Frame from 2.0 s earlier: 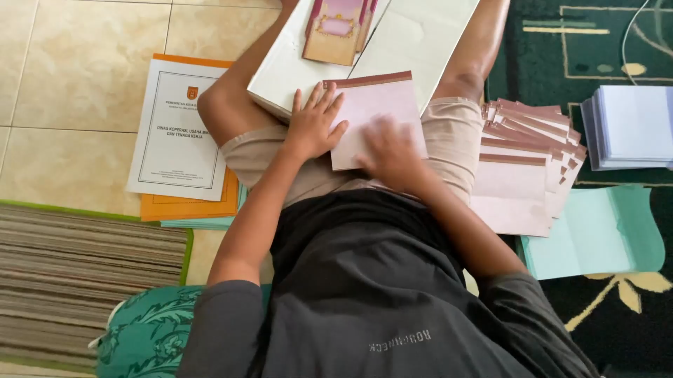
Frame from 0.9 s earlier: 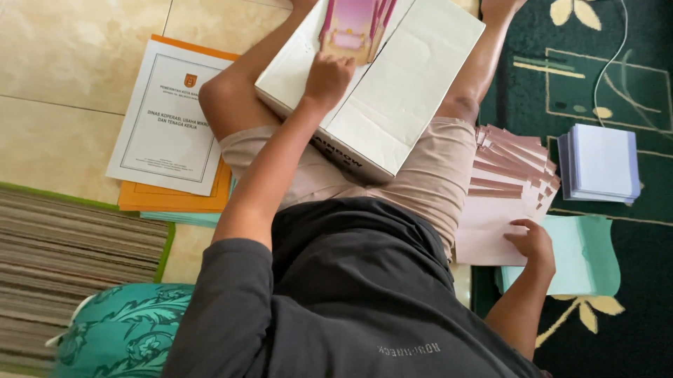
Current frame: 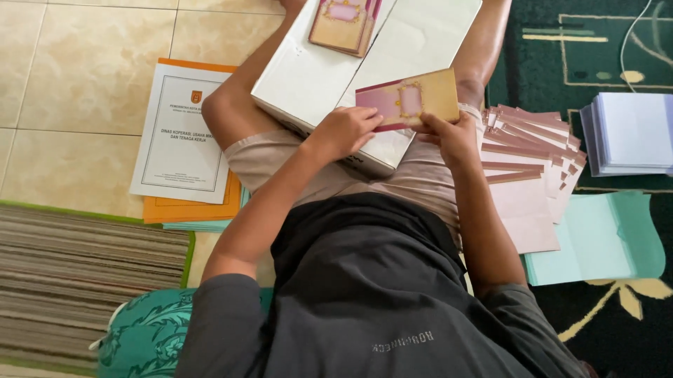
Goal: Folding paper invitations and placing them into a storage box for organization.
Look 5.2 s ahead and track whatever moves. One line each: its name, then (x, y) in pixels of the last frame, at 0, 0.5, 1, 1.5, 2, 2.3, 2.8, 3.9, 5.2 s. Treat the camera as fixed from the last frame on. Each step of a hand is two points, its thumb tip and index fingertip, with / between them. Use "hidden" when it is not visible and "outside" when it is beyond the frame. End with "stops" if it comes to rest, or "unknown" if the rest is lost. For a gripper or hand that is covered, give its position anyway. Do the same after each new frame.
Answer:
pink and gold invitation: (407, 101) (393, 115) (372, 114) (373, 118) (493, 137) (520, 183) (516, 188) stops
pink and gold invitation: (340, 15) (340, 15) (340, 15) (340, 15) (340, 15) (340, 15) (343, 47) (360, 132) (346, 103)
left hand: (373, 133)/(382, 117) (357, 101)/(364, 102) (414, 177)/(415, 135) (349, 122)/(342, 96) (336, 56)/(337, 29) (342, 50)/(343, 38) (368, 65)/(358, 68) (408, 114)/(412, 89) (344, 111)/(342, 87)
right hand: (425, 114)/(436, 114) (419, 118)/(436, 118) (404, 144)/(407, 122) (368, 138)/(361, 119) (505, 154)/(529, 141) (531, 196)/(550, 187) (468, 142)/(475, 126) (414, 117)/(418, 125) (413, 114)/(422, 89)

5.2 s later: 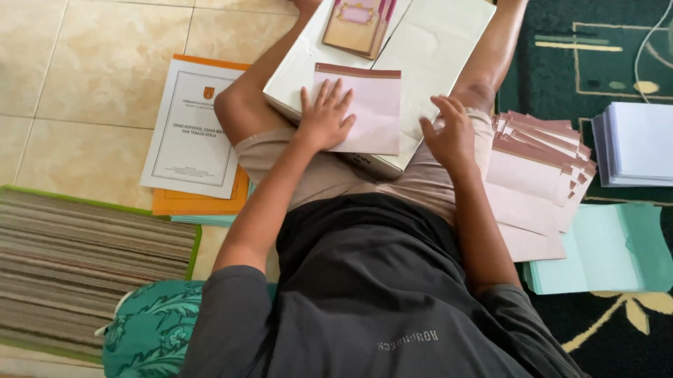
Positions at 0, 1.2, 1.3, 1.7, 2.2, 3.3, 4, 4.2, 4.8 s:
pink and gold invitation: (356, 109) (495, 134) (532, 167) (527, 186) stops
pink and gold invitation: (354, 16) (360, 19) (357, 24) (360, 36) (388, 84) (397, 108) (391, 111) (392, 109) (387, 97)
left hand: (353, 118)/(352, 94) (363, 61)/(360, 37) (366, 60)/(359, 41) (368, 65)/(364, 61) (401, 98)/(391, 102) (439, 152)/(435, 134) (397, 139)/(393, 131) (394, 134)/(399, 117) (374, 126)/(367, 96)
right hand: (422, 122)/(431, 98) (524, 162)/(553, 136) (543, 193)/(577, 174) (537, 165)/(562, 150) (371, 127)/(413, 76) (403, 98)/(436, 82) (403, 122)/(434, 102) (405, 127)/(436, 101) (368, 136)/(378, 106)

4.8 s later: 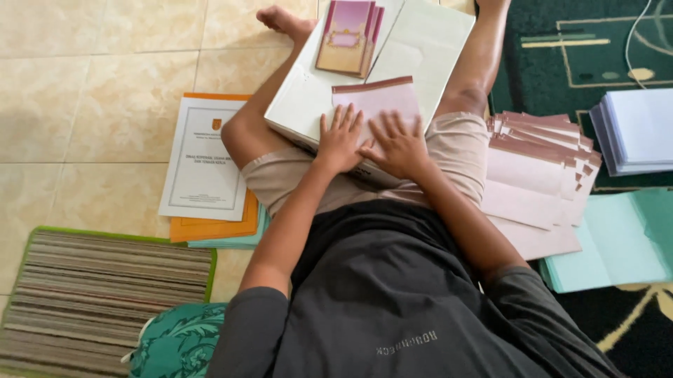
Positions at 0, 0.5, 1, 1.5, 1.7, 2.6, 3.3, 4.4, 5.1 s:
pink and gold invitation: (376, 116) (485, 139) (516, 173) stops
pink and gold invitation: (344, 38) (344, 38) (346, 44) (351, 48) (350, 38) (351, 25) (341, 11) (361, 44) (367, 115)
stack of pink and gold invitations: (351, 40) (351, 40) (351, 40) (350, 37) (349, 32) (350, 15) (344, 16) (329, 36) (329, 36)
left hand: (369, 143)/(361, 114) (352, 108)/(351, 95) (358, 90)/(342, 69) (351, 63)/(324, 42) (344, 60)/(327, 45) (341, 61)/(321, 36) (334, 51)/(328, 47) (363, 94)/(346, 65) (355, 149)/(358, 131)
right hand: (364, 153)/(371, 123) (506, 162)/(529, 145) (533, 159)/(553, 152) (375, 78)/(389, 68) (364, 56)/(380, 53) (366, 34)/(376, 17) (385, 12)/outside (367, 121)/(373, 99) (428, 80)/(425, 71)

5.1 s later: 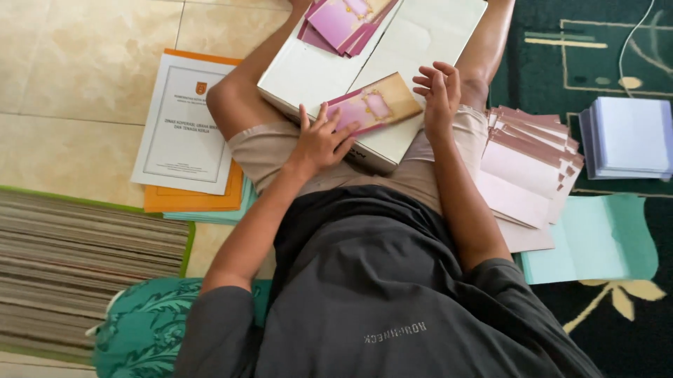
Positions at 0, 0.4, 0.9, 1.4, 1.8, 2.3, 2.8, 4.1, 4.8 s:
pink and gold invitation: (372, 106) (371, 109) (365, 90) (376, 110) (406, 115) (525, 172) (508, 177) stops
pink and gold invitation: (345, 13) (345, 13) (345, 13) (345, 13) (345, 13) (349, 19) (356, 30) (354, 78) (354, 82)
pink and gold invitation: hidden hidden hidden hidden hidden hidden (377, 44) (381, 118) (370, 112)
left hand: (354, 140)/(360, 122) (334, 83)/(340, 95) (377, 138)/(373, 115) (348, 115)/(347, 93) (363, 104)/(352, 82) (350, 54)/(345, 41) (344, 65)/(345, 71) (360, 109)/(347, 78) (351, 90)/(362, 92)
right hand: (438, 74)/(435, 64) (382, 124)/(388, 121) (375, 139)/(381, 128) (367, 124)/(375, 94) (431, 138)/(447, 116) (525, 194)/(548, 185) (494, 149)/(513, 136) (380, 164)/(387, 150) (400, 116)/(404, 109)

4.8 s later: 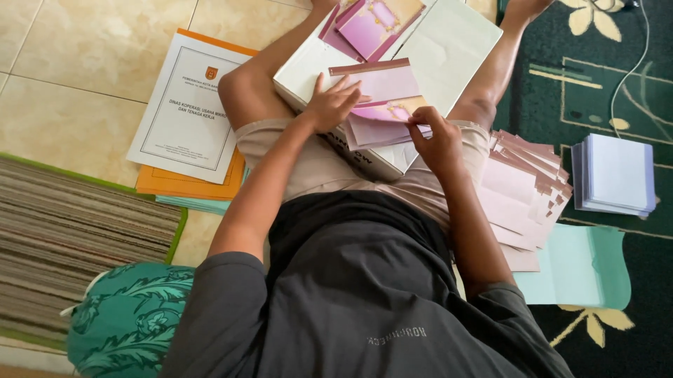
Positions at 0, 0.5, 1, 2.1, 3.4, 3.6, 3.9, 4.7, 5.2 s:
pink and gold invitation: (374, 84) (378, 86) (380, 86) (373, 71) (390, 106) (390, 103) (382, 105) (480, 147) (512, 196)
pink and gold invitation: (387, 116) (387, 123) (395, 120) (390, 111) (525, 189) (525, 189) (525, 189) (525, 189) hidden
pink and gold invitation: (380, 18) (380, 18) (380, 18) (380, 18) (380, 18) (380, 18) (380, 18) (380, 18) (382, 35)
left hand: (364, 92)/(370, 96) (369, 123)/(371, 113) (362, 123)/(375, 113) (366, 122)/(364, 99) (370, 120)/(363, 93) (364, 118)/(359, 91) (365, 122)/(364, 96) (360, 87)/(354, 60) (383, 59)/(376, 35)
right hand: (408, 123)/(414, 118) (403, 112)/(420, 107) (389, 141)/(401, 116) (378, 121)/(380, 97) (488, 144)/(487, 136) (378, 130)/(376, 106) (404, 105)/(411, 84) (498, 167)/(510, 159) (526, 188)/(553, 185)

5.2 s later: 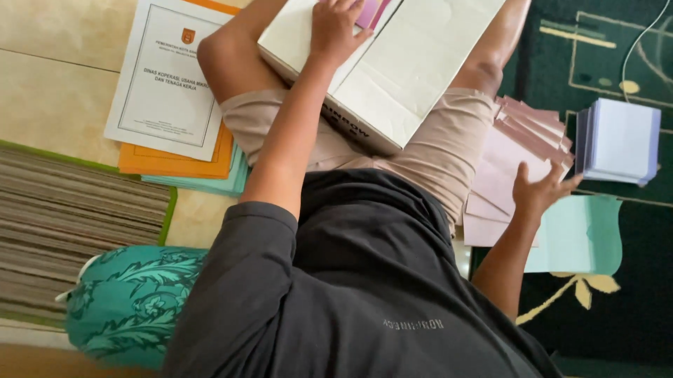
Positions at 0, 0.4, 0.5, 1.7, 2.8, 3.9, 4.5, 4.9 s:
pink and gold invitation: (366, 8) (365, 34) (376, 60) (380, 96) (515, 153) (516, 181) stops
pink and gold invitation: hidden hidden hidden outside outside (407, 72) (386, 55) (369, 47)
left hand: (371, 28)/outside (374, 88)/(357, 53) (368, 112)/(358, 74) (382, 153)/(380, 118) (363, 36)/(356, 7) (354, 89)/(347, 88) (368, 129)/(369, 92) (348, 104)/(343, 89)
right hand: (522, 167)/(551, 164) (499, 155)/(527, 141) (486, 149)/(513, 132) (377, 143)/(382, 117) (507, 167)/(532, 161) (384, 131)/(390, 127) (382, 143)/(390, 136) (380, 114)/(391, 91)

